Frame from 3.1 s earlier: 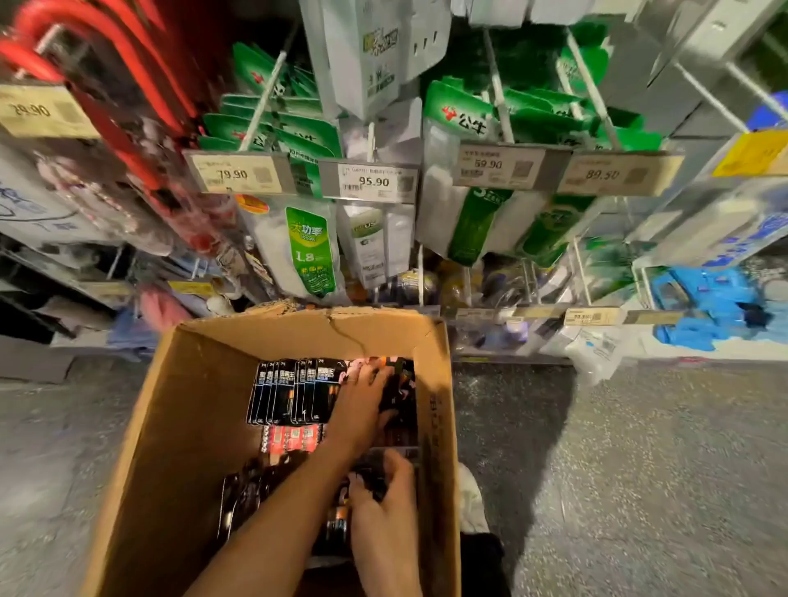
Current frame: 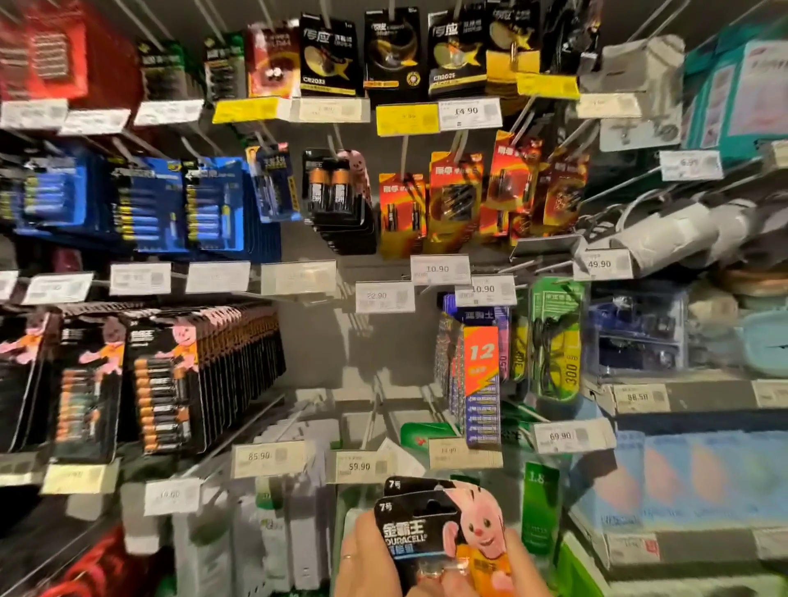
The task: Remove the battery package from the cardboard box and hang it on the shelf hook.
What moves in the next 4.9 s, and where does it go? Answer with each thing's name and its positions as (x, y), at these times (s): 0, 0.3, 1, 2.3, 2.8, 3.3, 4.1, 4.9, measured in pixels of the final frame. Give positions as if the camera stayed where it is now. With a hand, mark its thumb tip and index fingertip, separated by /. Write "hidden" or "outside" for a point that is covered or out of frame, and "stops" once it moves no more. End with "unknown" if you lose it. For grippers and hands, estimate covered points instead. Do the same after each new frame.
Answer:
black Duracell battery pack with pink bunny: hidden hidden hidden (406, 358) (385, 341) (377, 336) (377, 318) hidden
black Duracell battery pack with pink bunny: hidden (428, 455) (387, 351) hidden (313, 357) (320, 363) (390, 371) (376, 337)
white 22.90 price tag in hinged holder: (384, 297) (384, 297) (390, 275) hidden (385, 274) (385, 275) (383, 296) (385, 285)

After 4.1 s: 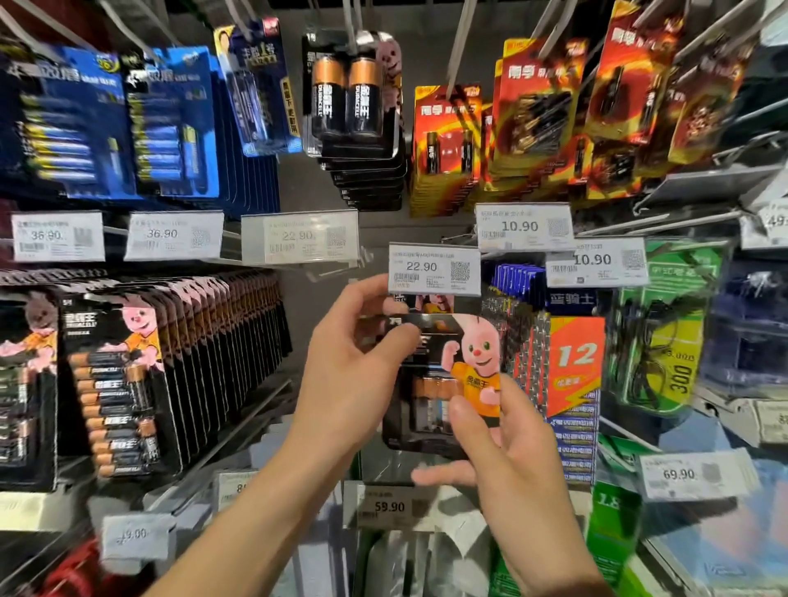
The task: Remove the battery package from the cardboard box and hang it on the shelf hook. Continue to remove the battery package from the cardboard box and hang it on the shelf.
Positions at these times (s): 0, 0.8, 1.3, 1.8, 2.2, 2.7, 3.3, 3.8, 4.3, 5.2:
black Duracell battery pack with pink bunny: (441, 384) (419, 329) (424, 326) (415, 310) stops
white 22.90 price tag in hinged holder: (435, 270) (440, 252) (435, 270) stops
left hand: (410, 331)/(411, 280) (395, 323)/(414, 268) (428, 315)/(419, 270) (421, 348)/(395, 297) outside outside outside outside outside outside
right hand: (458, 390)/(448, 364) (423, 327)/(420, 334) (434, 364)/(470, 311) (435, 448)/(443, 371) outside outside outside outside outside outside

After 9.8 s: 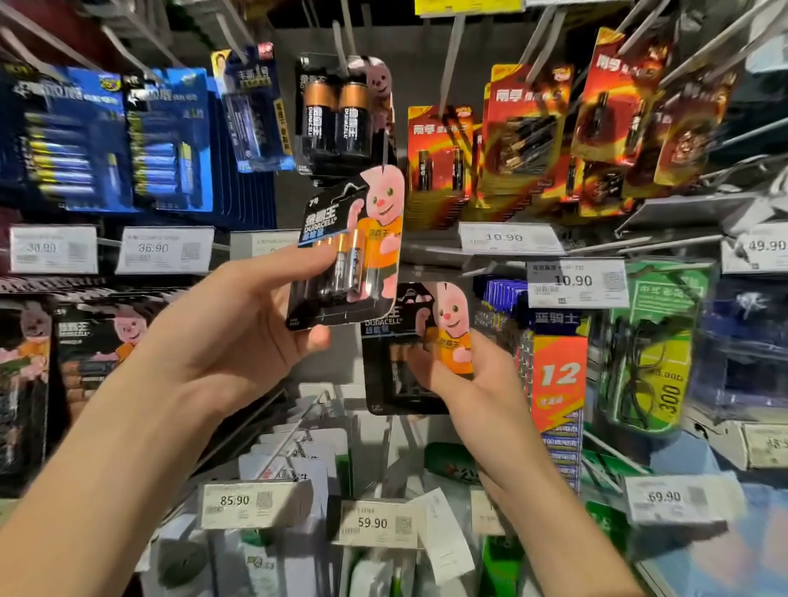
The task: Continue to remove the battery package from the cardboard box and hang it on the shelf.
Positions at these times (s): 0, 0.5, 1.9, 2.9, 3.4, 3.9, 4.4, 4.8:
black Duracell battery pack with pink bunny: (417, 348) (405, 345) (403, 338) hidden hidden hidden hidden hidden
black Duracell battery pack with pink bunny: (347, 250) (357, 271) (487, 415) (399, 341) (406, 334) (403, 324) (388, 336) (388, 336)
white 22.90 price tag in hinged holder: (425, 255) (432, 253) (417, 289) (424, 254) (423, 257) (424, 264) (414, 292) (414, 292)
left hand: (342, 262)/(367, 248) (365, 291)/(374, 274) (396, 369)/(394, 317) (335, 359)/(385, 261) (339, 362)/(384, 264) (339, 368)/(389, 275) (360, 446)/(353, 353) outside/(307, 438)
right hand: (411, 357)/(405, 342) (392, 345)/(397, 342) (490, 446)/(493, 428) (412, 364)/(403, 356) (419, 358)/(415, 357) (412, 344)/(420, 336) (399, 426)/(412, 374) (361, 556)/(381, 463)

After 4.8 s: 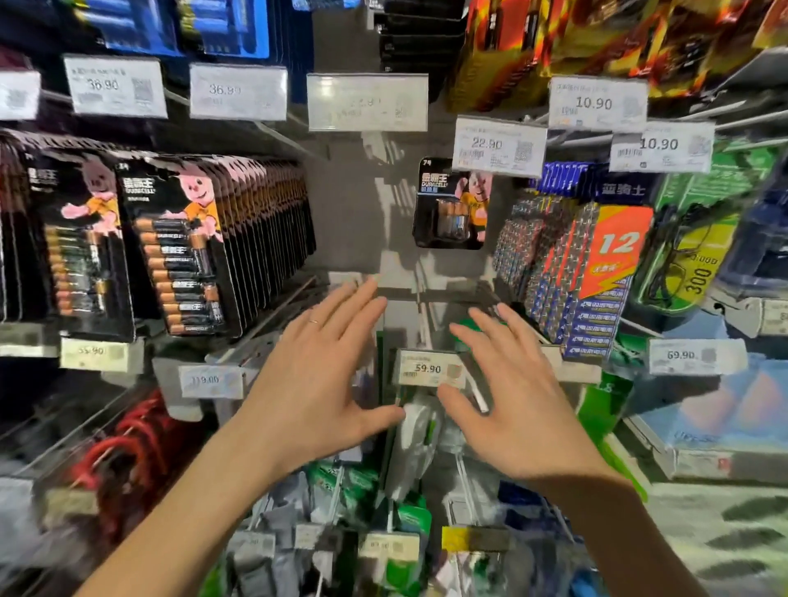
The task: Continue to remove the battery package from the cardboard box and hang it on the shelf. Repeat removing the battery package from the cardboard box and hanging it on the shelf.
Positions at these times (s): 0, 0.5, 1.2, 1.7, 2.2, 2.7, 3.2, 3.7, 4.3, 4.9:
left hand: (412, 414)/(383, 290) outside/(181, 581) unknown
right hand: (438, 377)/(449, 313) outside/(303, 561) outside unknown

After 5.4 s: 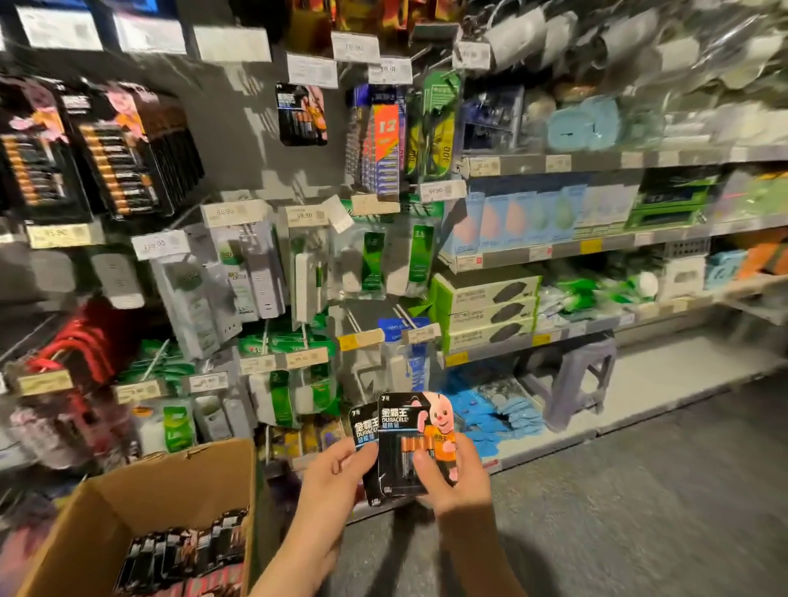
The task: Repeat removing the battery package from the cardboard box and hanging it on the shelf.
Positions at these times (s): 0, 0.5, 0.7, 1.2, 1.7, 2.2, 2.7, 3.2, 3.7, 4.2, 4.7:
black Duracell battery pack with pink bunny: (417, 444) (399, 407) (409, 351) (431, 199) (366, 155) (346, 147) (337, 137) (316, 112) (310, 115) (308, 120) (320, 116)
black Duracell battery pack with pink bunny: (367, 453) (324, 399) (321, 354) (338, 192) (301, 94) (296, 107) (281, 52) (273, 36) (277, 45) (281, 52) (288, 74)
white 22.90 price tag in hinged holder: (311, 70) (311, 70) (311, 70) (311, 70) (311, 70) (311, 70) (319, 65) (314, 50) (317, 48) (321, 50) (328, 64)
left hand: (375, 445)/(385, 448) (309, 388)/(312, 381) (336, 353)/(319, 345) (350, 197)/(349, 194) (307, 97)/(308, 96) (298, 111)/(298, 107) (288, 59)/(293, 60) (275, 43)/(284, 42) (279, 49)/(286, 49) (283, 58)/(289, 53) (291, 84)/(294, 78)
right hand: (412, 451)/(417, 439) (392, 426)/(396, 409) (406, 365)/(409, 350) (430, 207)/(430, 200) (364, 158)/(368, 151) (344, 149)/(350, 133) (338, 142)/(336, 133) (318, 120)/(318, 117) (306, 115)/(309, 115) (309, 130)/(310, 119) (315, 142)/(316, 135)

